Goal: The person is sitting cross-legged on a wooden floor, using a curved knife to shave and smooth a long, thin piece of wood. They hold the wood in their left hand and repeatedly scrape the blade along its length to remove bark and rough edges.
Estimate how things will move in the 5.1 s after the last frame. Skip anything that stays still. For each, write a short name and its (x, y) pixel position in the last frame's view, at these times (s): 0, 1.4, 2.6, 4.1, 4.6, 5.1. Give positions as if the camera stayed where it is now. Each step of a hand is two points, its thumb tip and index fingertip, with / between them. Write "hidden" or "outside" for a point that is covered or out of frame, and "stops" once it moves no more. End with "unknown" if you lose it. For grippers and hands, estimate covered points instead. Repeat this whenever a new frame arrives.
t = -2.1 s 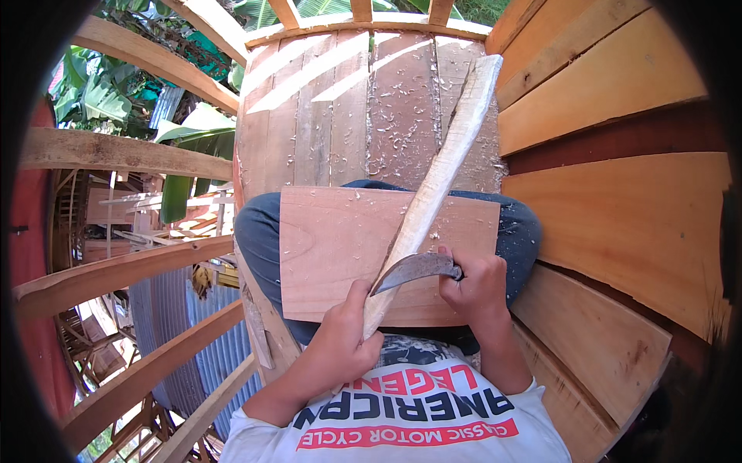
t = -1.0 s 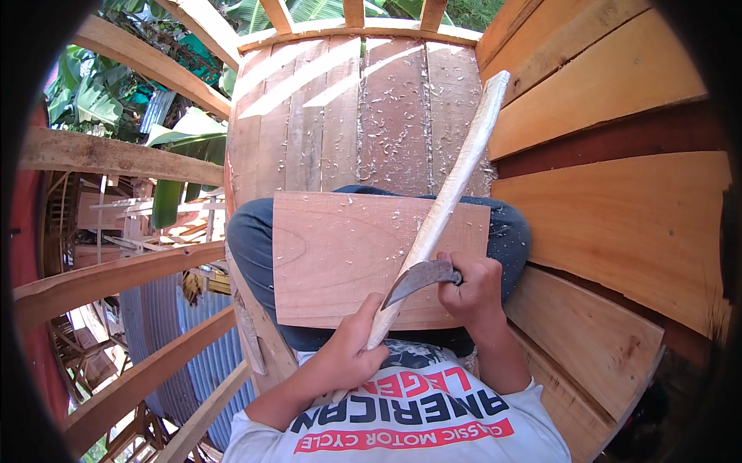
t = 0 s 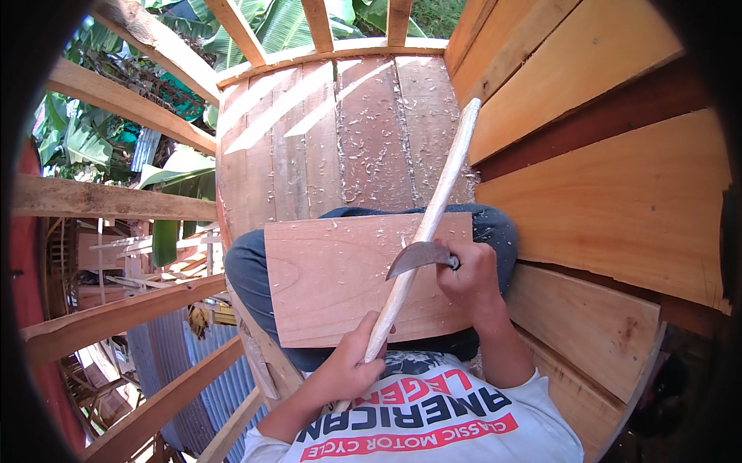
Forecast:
long pale wooden stick: (422, 240) (445, 236) (385, 210) (369, 230) stops
curved knife: (425, 253) (474, 238) (447, 209) (379, 209) (394, 177) (404, 160)
left hand: (378, 364)/(388, 331) (380, 358)/(377, 317) (359, 347)/(371, 309) (350, 354)/(364, 310) (352, 363)/(366, 314) (352, 361)/(363, 313)
right hand: (438, 247)/(444, 254) (470, 230)/(474, 238) (447, 244)/(466, 232) (405, 234)/(398, 213) (422, 207)/(414, 183) (435, 193)/(431, 171)

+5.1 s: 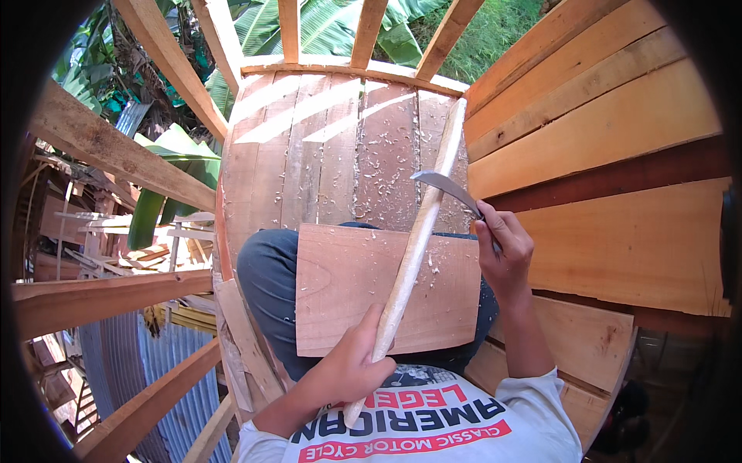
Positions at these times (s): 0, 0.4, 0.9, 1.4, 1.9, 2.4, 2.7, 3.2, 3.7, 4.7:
long pale wooden stick: (416, 249) (420, 243) (428, 228) (423, 248) (404, 252) (407, 248) (401, 241) (400, 226) (402, 227) (408, 227)
curved knife: (456, 191) (415, 263) (421, 245) (434, 231) (421, 238) (428, 225) (395, 270) (406, 267) (414, 261) (418, 253)
left hand: (386, 367)/(397, 321) (383, 367)/(395, 324) (378, 367)/(392, 325) (377, 369)/(390, 328) (363, 376)/(379, 330) (367, 379)/(384, 330) (363, 380)/(381, 331) (367, 380)/(383, 328) (372, 379)/(386, 327) (375, 382)/(391, 330)
right hand: (475, 223)/(478, 205) (450, 267)/(447, 254) (451, 262)/(451, 244) (455, 258)/(460, 240) (448, 259)/(455, 244) (446, 262)/(457, 241) (429, 291)/(440, 273) (436, 285)/(446, 265) (439, 283)/(451, 265) (445, 273)/(457, 260)

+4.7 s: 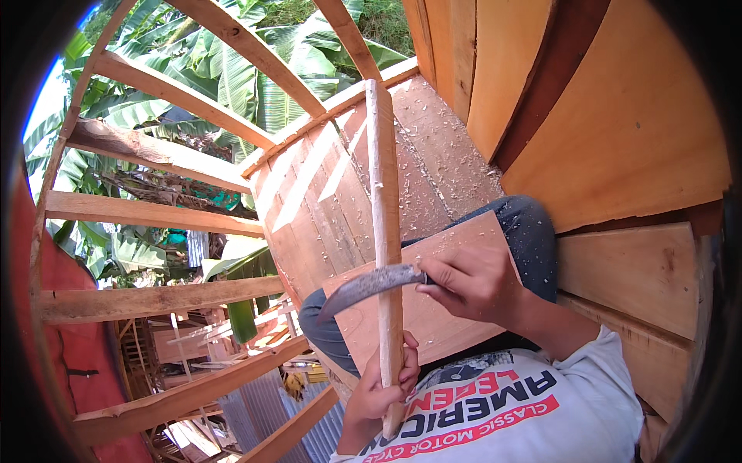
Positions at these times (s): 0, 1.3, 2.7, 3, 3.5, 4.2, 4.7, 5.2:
long pale wooden stick: (388, 249) (386, 258) (407, 261) (401, 263) (401, 266) (395, 264) (402, 269) (394, 266)
curved knife: (383, 279) (382, 286) (394, 299) (419, 209) (418, 198) (413, 204) (408, 217) (422, 205)
left hand: (403, 393)/(414, 343) (403, 394)/(416, 342) (384, 406)/(406, 361) (381, 410)/(403, 365) (380, 406)/(402, 361) (383, 397)/(401, 353) stops
right hand: (423, 282)/(427, 265) (424, 280)/(423, 264) (432, 303)/(434, 280) (441, 255)/(451, 240) (439, 249)/(451, 237) (432, 246)/(448, 234) (441, 233)/(455, 227) (442, 254)/(453, 244)

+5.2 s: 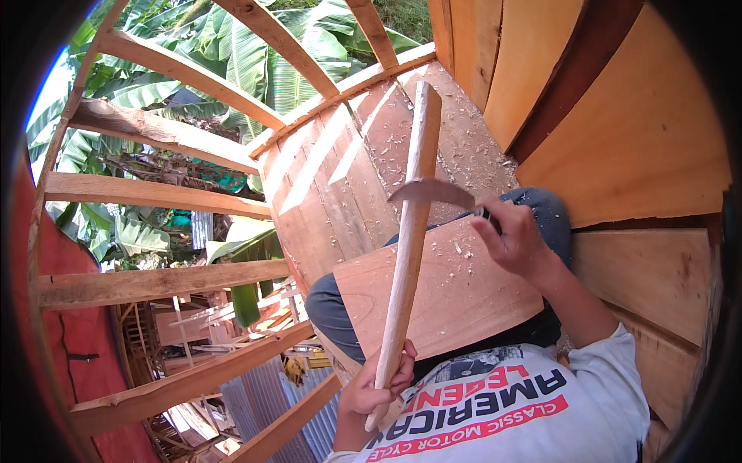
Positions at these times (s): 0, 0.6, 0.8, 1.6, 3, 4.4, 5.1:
long pale wooden stick: (409, 252) (419, 242) (415, 257) (417, 233) (436, 250) (435, 246) (452, 259)
curved knife: (442, 191) (414, 257) (430, 197) (445, 238) (474, 196) (439, 262) (466, 209)
left hand: (394, 392)/(414, 347) (399, 391)/(418, 344) (399, 391)/(417, 345) (411, 377)/(421, 330) (405, 395)/(418, 350) (410, 396)/(421, 350) (417, 395)/(428, 349)
right hand: (461, 242)/(472, 232) (450, 243)/(461, 238) (452, 238)/(462, 229) (459, 267)/(464, 260) (481, 213)/(511, 216) (458, 256)/(494, 245) (473, 218)/(496, 219)

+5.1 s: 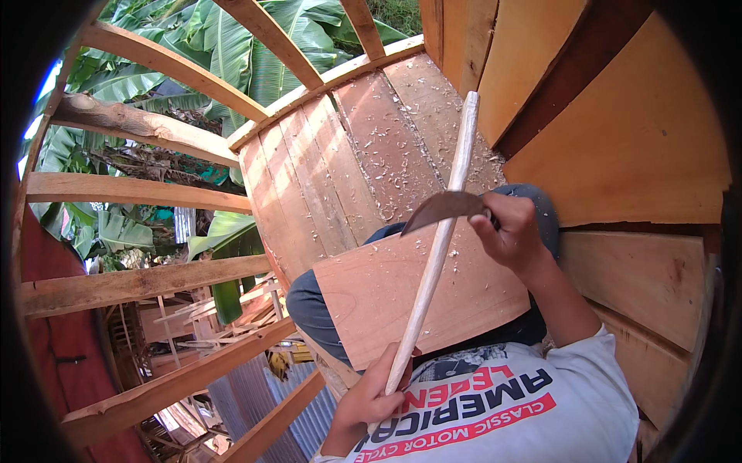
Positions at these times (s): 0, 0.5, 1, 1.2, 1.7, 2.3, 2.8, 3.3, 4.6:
long pale wooden stick: (437, 255) (408, 221) (466, 228) (454, 226) (456, 229) (402, 195) (429, 302) (438, 300) (452, 305)
curved knife: (452, 204) (449, 222) (492, 168) (490, 155) (515, 111) (476, 240) (452, 292) (446, 293) (465, 231)
left hand: (402, 394)/(412, 347) (402, 358)/(398, 314) (415, 386)/(437, 340) (407, 388)/(426, 340) (410, 385)/(424, 340) (405, 338)/(389, 298) (412, 406)/(409, 380) (416, 408)/(420, 390) (416, 420)/(422, 393)
right hand: (460, 213)/(484, 214) (459, 242)/(470, 246) (492, 203)/(511, 209) (487, 199)/(504, 205) (505, 152)/(508, 185) (480, 257)/(493, 265) (454, 300)/(486, 293) (452, 299)/(486, 284) (473, 256)/(509, 251)

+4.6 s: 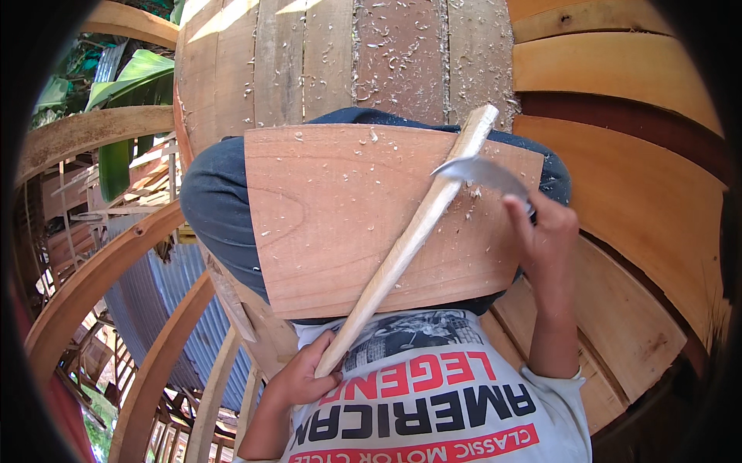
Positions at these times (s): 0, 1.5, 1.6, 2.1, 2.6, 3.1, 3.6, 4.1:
long pale wooden stick: (408, 243) (411, 240) (426, 227) (431, 225) (431, 226) (417, 243) (419, 233) (418, 234)
curved knife: (488, 174) (549, 158) (461, 234) (444, 239) (444, 239) (456, 222) (463, 201) (453, 204)
right hand: (490, 212)/(526, 225) (533, 189)/(550, 212) (484, 235)/(518, 245) (453, 253)/(498, 255) (462, 242)/(503, 248) (460, 247)/(503, 254) (461, 234)/(501, 241) (447, 245)/(491, 243)

